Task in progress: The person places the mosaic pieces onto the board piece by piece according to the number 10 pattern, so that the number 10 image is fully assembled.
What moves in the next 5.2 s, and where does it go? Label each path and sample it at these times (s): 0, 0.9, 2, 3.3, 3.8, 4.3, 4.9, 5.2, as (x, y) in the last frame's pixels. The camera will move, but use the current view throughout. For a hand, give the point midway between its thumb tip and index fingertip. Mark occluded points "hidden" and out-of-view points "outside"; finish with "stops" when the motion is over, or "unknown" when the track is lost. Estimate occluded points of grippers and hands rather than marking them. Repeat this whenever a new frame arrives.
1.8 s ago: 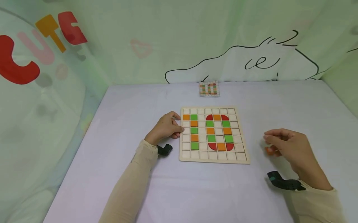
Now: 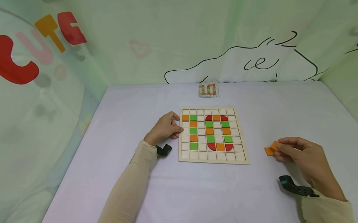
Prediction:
orange square mosaic tile: (276, 146) (238, 143) (206, 143) (203, 147) stops
orange square mosaic tile: (270, 151) (270, 151) (270, 151) (270, 151) (270, 151) (270, 150) (265, 152) (252, 149)
right hand: (284, 144) (247, 139) (216, 141) (218, 140) (267, 142) (278, 150) (271, 150) (259, 144)

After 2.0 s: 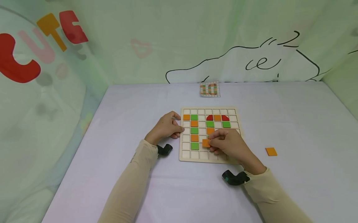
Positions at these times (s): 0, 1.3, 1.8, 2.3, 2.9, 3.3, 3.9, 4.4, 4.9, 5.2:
orange square mosaic tile: (271, 152) (271, 152) (271, 151) (271, 151) (266, 153) (253, 149) (213, 146) (194, 144) (187, 145) (186, 146)
right hand: (217, 141) (219, 141) (268, 142) (279, 151) (273, 150) (260, 145) (223, 144) (203, 142) (197, 143) (197, 143)

